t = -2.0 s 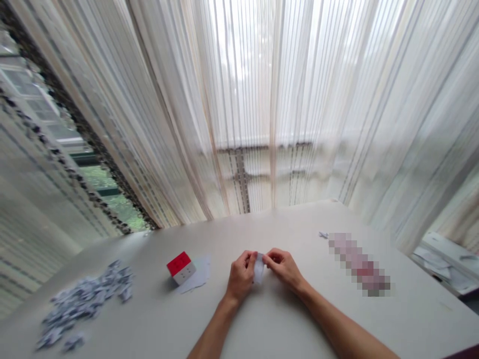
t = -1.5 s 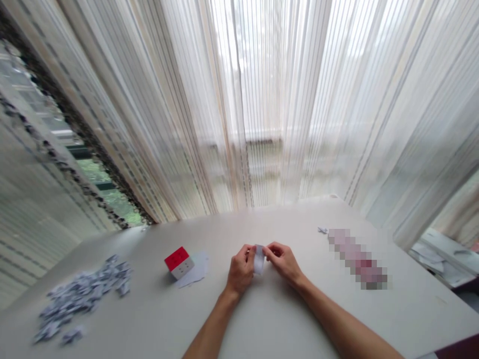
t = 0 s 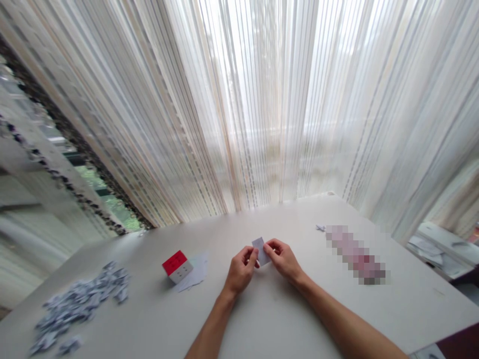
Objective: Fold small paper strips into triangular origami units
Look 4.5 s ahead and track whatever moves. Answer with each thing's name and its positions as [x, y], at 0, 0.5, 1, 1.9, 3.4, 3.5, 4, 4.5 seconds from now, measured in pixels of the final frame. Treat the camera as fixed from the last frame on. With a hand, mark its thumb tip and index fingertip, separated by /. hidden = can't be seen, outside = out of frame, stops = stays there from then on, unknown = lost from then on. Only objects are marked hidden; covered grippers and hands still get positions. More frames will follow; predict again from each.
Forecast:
small white paper strip: [260, 251] [262, 246] [260, 246] [257, 246] [259, 242] [259, 242] [259, 245] [262, 258]
left hand: [260, 253]/[261, 258] [258, 252]/[260, 255] [259, 255]/[262, 252] [258, 253]/[260, 252] [255, 249]/[258, 254] [254, 249]/[257, 254] [254, 248]/[256, 249] [258, 251]/[260, 251]

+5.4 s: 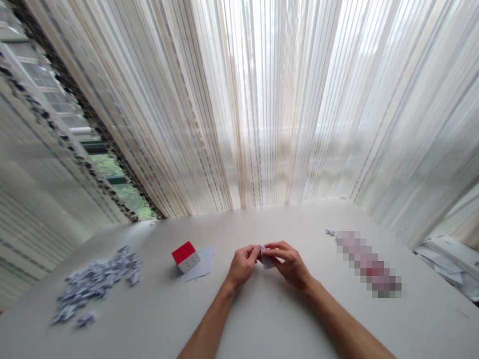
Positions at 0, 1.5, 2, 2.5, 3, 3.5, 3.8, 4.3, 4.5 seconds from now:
left hand: [261, 246]/[268, 252] [270, 257]/[273, 256] [271, 257]/[276, 257] [269, 253]/[274, 255] stops
right hand: [269, 257]/[262, 252] [271, 249]/[268, 250] stops

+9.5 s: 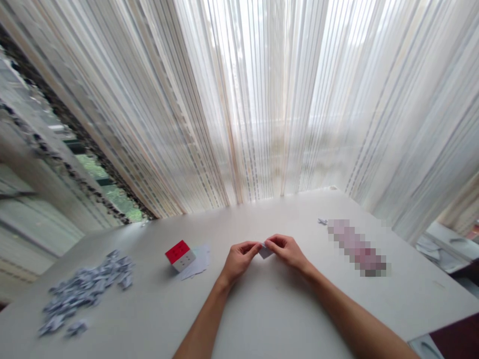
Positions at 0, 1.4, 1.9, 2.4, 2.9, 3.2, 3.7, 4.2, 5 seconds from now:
small white paper strip: [266, 250] [268, 249] [266, 252] [264, 254] [265, 245] [264, 241] [261, 239] [264, 246] [269, 244]

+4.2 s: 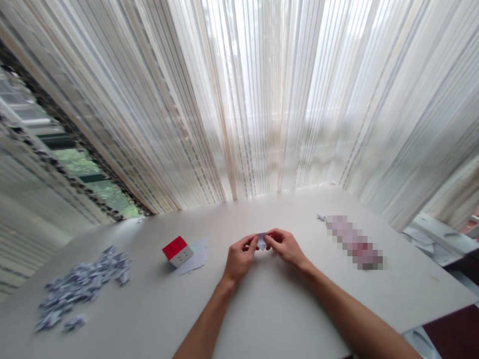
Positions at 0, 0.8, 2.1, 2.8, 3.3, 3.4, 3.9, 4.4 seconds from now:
left hand: [260, 242]/[261, 236] [263, 245]/[267, 236] [263, 246]/[263, 239] [262, 242]/[264, 244] stops

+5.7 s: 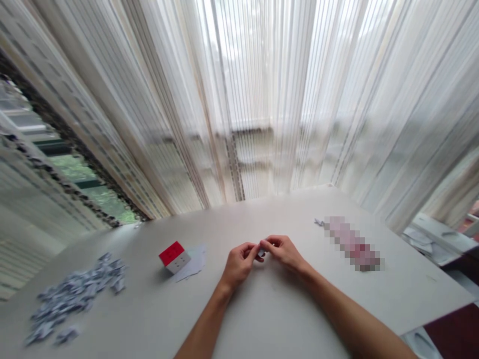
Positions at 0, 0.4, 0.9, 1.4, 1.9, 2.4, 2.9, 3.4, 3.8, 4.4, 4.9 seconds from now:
small white paper strip: [261, 251] [259, 247] [258, 241] [258, 249] [258, 252] [257, 247] [259, 248] stops
left hand: [261, 249]/[264, 251] [259, 246]/[262, 248] [257, 246]/[259, 244] [257, 248]/[257, 244] [256, 249]/[256, 249] [256, 247]/[254, 241] [258, 247]/[260, 247] [259, 248]/[261, 249] stops

